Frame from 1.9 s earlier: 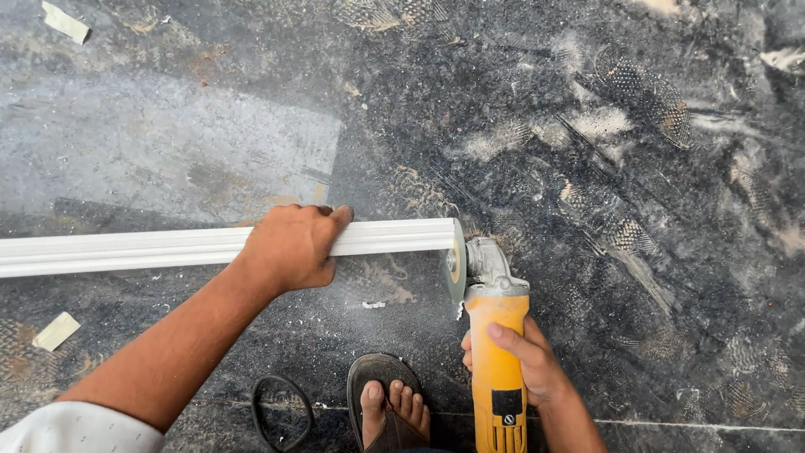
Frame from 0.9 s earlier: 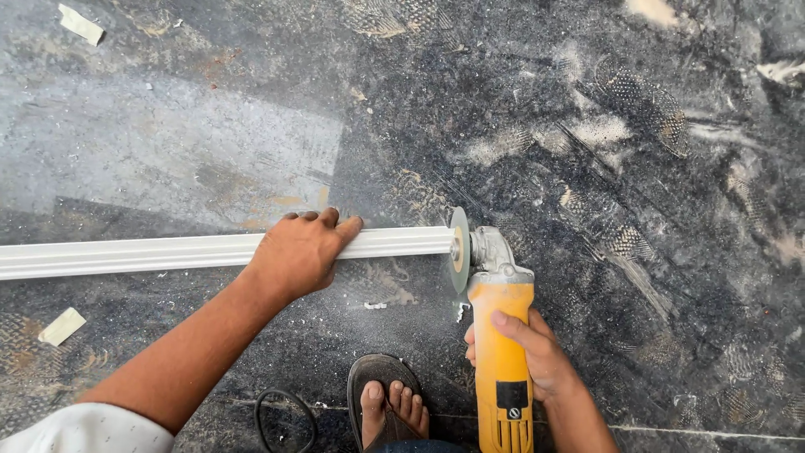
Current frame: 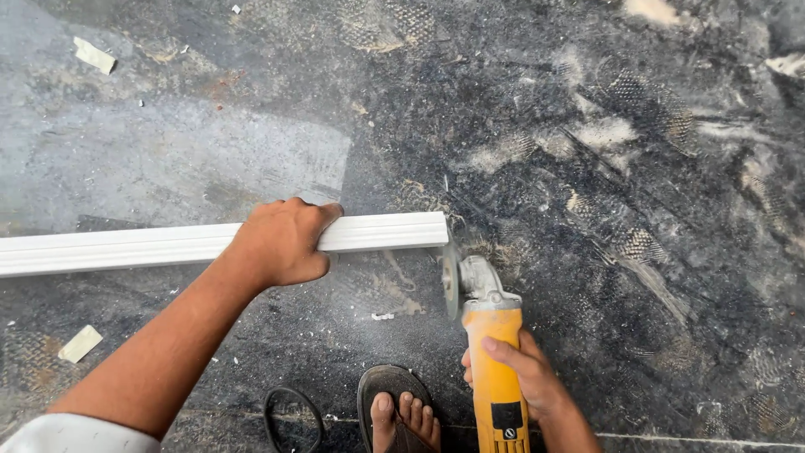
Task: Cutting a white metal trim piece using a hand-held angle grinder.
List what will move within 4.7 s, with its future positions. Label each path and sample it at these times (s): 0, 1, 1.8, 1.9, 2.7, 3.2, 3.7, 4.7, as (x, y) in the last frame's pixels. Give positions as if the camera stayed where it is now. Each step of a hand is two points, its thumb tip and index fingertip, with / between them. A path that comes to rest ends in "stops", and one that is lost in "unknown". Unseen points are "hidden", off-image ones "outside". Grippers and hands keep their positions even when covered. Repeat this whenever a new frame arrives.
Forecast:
long white ridged trim piece: (219, 243) (219, 244) (220, 251) (218, 254) (218, 249) (225, 263) (225, 263) (215, 246)
left hand: (306, 255)/(332, 218) (309, 258)/(329, 223) (311, 263)/(339, 224) (310, 264)/(339, 224) (323, 246)/(332, 230) (314, 267)/(328, 239) (313, 271)/(322, 241) (315, 263)/(321, 232)

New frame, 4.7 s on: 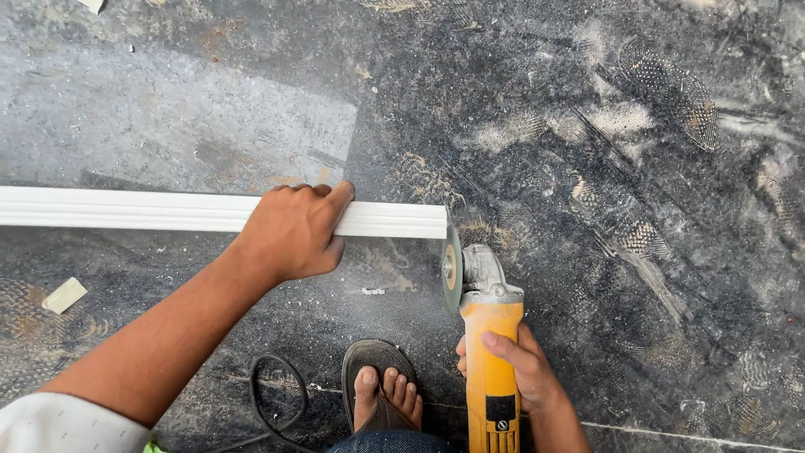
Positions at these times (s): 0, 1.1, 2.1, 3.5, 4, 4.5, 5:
long white ridged trim piece: (221, 213) (228, 216) (217, 227) (214, 215) (210, 212) (219, 207) (203, 210)
left hand: (322, 236)/(330, 204) (339, 235)/(343, 206) (336, 247)/(359, 204) (329, 218)/(341, 200) (330, 219)/(336, 206) (333, 211)/(337, 197) (331, 241)/(346, 198)

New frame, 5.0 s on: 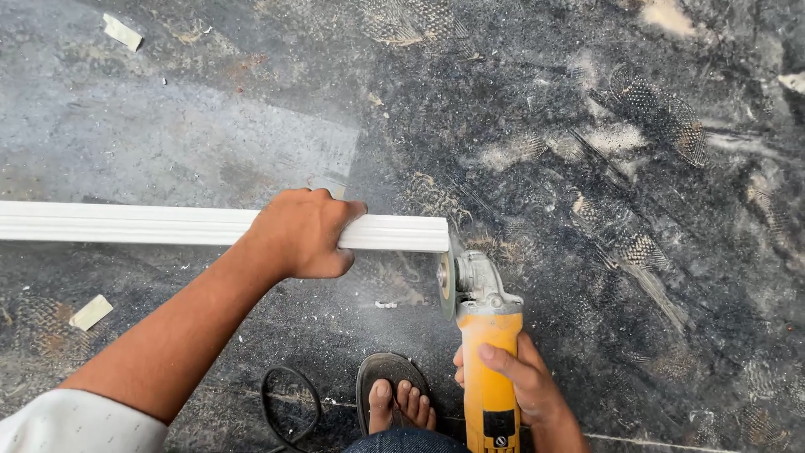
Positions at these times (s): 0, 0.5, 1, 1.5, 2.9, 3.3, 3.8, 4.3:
long white ridged trim piece: (221, 226) (218, 225) (195, 216) (192, 215) (191, 218) (187, 207) (194, 203) (177, 193)
yellow angle grinder: (489, 352) (482, 343) (474, 335) (466, 330) (471, 323) (468, 325) (466, 325) (458, 318)
left hand: (339, 256)/(353, 216) (334, 247)/(352, 212) (330, 233)/(347, 195) (326, 237)/(340, 199) (328, 225)/(346, 199) (313, 233)/(337, 202) (327, 227)/(339, 184) (313, 211)/(327, 180)
right hand: (485, 346)/(469, 330) (476, 334)/(461, 321) (470, 324)/(456, 316) (461, 319)/(449, 312) (468, 314)/(457, 299) (462, 315)/(450, 304) (460, 315)/(447, 297) (454, 309)/(441, 298)

